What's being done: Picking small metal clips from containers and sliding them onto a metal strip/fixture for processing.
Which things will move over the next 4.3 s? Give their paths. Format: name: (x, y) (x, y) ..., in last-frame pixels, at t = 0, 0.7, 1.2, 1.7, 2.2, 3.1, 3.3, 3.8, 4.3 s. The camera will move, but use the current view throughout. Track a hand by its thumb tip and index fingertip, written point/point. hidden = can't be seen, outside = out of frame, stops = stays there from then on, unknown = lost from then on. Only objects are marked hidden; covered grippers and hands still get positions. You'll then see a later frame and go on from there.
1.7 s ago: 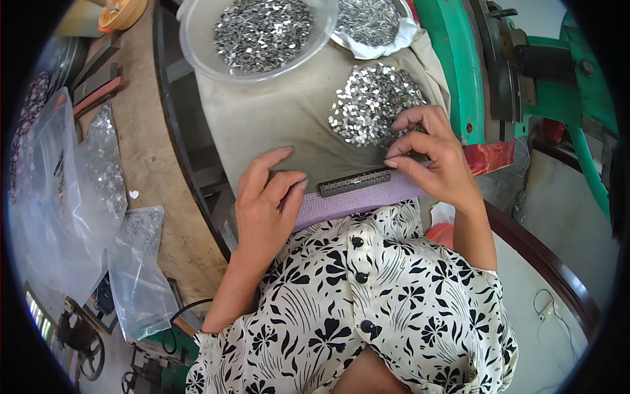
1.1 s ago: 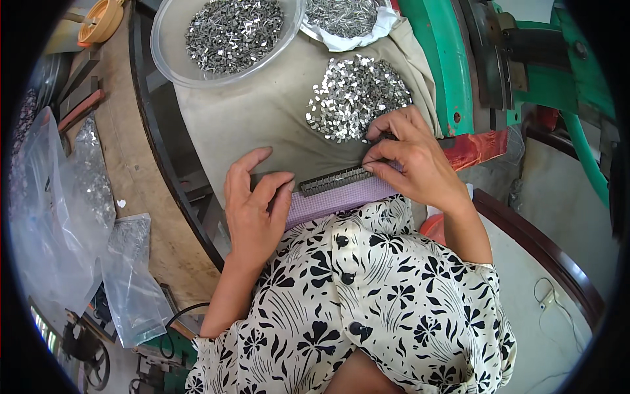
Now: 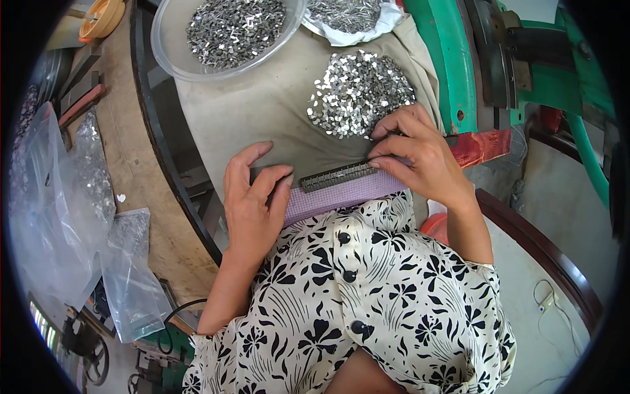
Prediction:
left hand: (283, 183)/(283, 171) (288, 182)/(286, 170) (288, 181)/(288, 169) (286, 183)/(286, 169) (285, 181)/(285, 167) (277, 177)/(276, 168) (276, 177)/(276, 166) (271, 177)/(272, 165) (299, 164)/(292, 157)
right hand: (379, 167)/(377, 157) (351, 180)/(357, 172) (352, 162)/(352, 154) (343, 135)/(344, 128) (332, 143)/(328, 135) (341, 174)/(341, 165) (342, 174)/(343, 167) (345, 178)/(351, 173) (371, 176)/(364, 165)

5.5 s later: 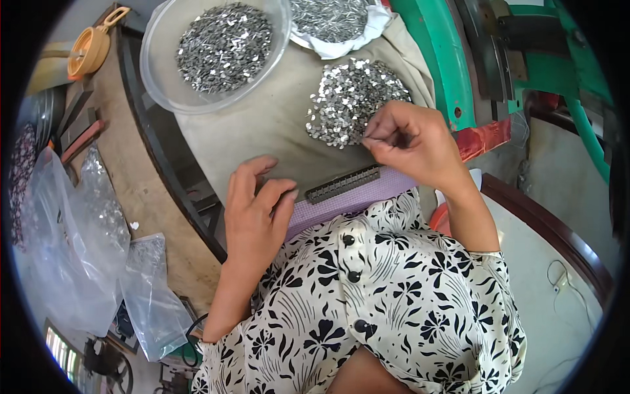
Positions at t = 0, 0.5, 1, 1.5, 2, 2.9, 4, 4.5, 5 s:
slotted dark metal fixture bar: (343, 184) (343, 184) (343, 184) (343, 184) (343, 184) (343, 184) (344, 177) (346, 184) (495, 126)
flat dark metal cover strip: (437, 139) (437, 139) (437, 139) (437, 139) (438, 144) (400, 170) (352, 184) (350, 190) (505, 131)
left hand: (287, 199)/(288, 186) (299, 215)/(290, 196) (306, 207)/(298, 192) (310, 202)/(305, 196) (307, 201)/(303, 193) (307, 201)/(300, 189) (309, 198)/(299, 196) (304, 206)/(308, 187) (474, 106)/(484, 97)
right hand: (367, 145)/(375, 139) (383, 144)/(384, 139) (341, 159)/(339, 150) (447, 157)/(454, 148) (442, 155)/(447, 136) (413, 182)/(417, 162) (376, 186)/(379, 163) (373, 191)/(378, 174) (492, 154)/(507, 142)

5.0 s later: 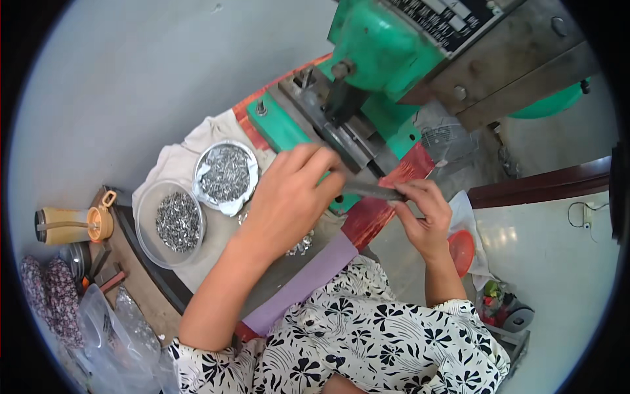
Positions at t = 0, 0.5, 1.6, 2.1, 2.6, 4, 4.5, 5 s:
slotted dark metal fixture bar: (366, 189) (387, 170) (360, 144) (357, 148) (349, 150) (365, 122) (338, 131) (344, 127)
flat dark metal cover strip: (368, 191) (389, 170) (364, 142) (361, 146) (352, 148) (368, 121) (341, 130) (346, 125)
left hand: (328, 195)/(330, 183) (367, 153)/(361, 148) (340, 187)/(357, 153) (342, 191)/(357, 157) (352, 183)/(319, 130) (349, 145)/(319, 100) (351, 147)/(318, 100) (355, 146)/(325, 96)
right hand: (390, 206)/(393, 189) (396, 186)/(404, 175) (374, 136)/(368, 124) (369, 126)/(368, 122) (514, 130)/(521, 120) (575, 97)/(574, 91) (560, 97)/(560, 89) unknown

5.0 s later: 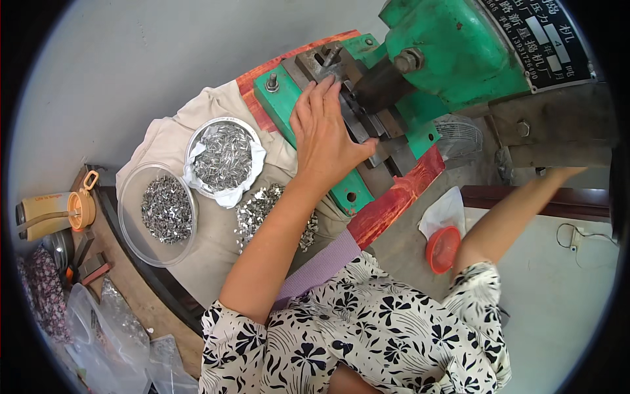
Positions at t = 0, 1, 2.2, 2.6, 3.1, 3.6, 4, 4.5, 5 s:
slotted dark metal fixture bar: (356, 123) (352, 157) (388, 151) (407, 200) (261, 206) (138, 177) (125, 172) (233, 225) (208, 267)
flat dark metal cover strip: (359, 122) (346, 158) (381, 154) (396, 210) (240, 230) (200, 221) (337, 254) (349, 230) (313, 244)
left hand: (366, 146)/(338, 88) (365, 183)/(332, 126) (372, 148)/(351, 117) (375, 189)/(367, 164) (230, 227)/(235, 197) (137, 200)/(132, 180) (128, 200)/(136, 177) (214, 245)/(231, 236) (193, 278)/(194, 272)

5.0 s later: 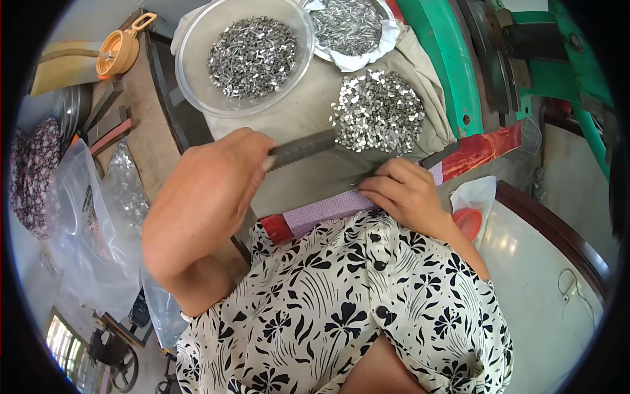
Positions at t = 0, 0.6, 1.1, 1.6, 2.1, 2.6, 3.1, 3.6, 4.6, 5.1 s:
slotted dark metal fixture bar: (293, 152) (291, 196) (299, 194) (295, 192) (291, 187) (335, 182) (359, 178) (362, 181) (355, 184) (355, 184)
left hand: (262, 168)/(262, 159) (273, 203)/(270, 197) (278, 202)/(276, 200) (281, 191)/(277, 190) (281, 198)/(281, 174) (325, 193)/(323, 172) (342, 196)/(341, 180) (338, 202)/(337, 183) (321, 161)/(316, 151) (317, 174)/(317, 164)
right hand: (368, 194)/(368, 186) (349, 175)/(356, 170) (341, 163)/(346, 159) (346, 171)/(351, 164) (350, 147)/(354, 140) (391, 42)/(393, 37) (383, 190)/(375, 171) (394, 187)/(385, 170) (382, 159)/(373, 147) (358, 162)/(354, 154)

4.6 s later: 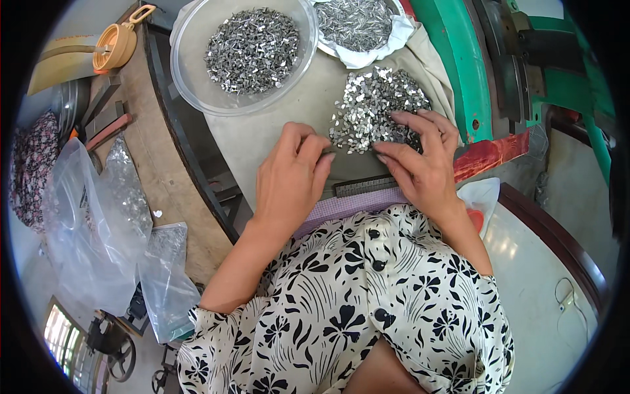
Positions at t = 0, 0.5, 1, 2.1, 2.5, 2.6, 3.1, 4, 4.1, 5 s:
left hand: (325, 159)/(321, 149) (320, 172)/(321, 162) (322, 171)/(330, 166) (339, 199)/(334, 190) (338, 204)/(333, 191) (339, 204)/(333, 192) (348, 200)/(346, 191) (319, 173)/(317, 164) (318, 173)/(316, 164) (343, 197)/(340, 187)
right hand: (388, 160)/(380, 147) (363, 162)/(360, 154) (382, 163)/(381, 156) (360, 187)/(367, 181) (361, 199)/(361, 188) (369, 194)/(369, 183) (374, 167)/(371, 158) (377, 167)/(376, 159) (382, 166)/(379, 158) (370, 179)/(374, 173)

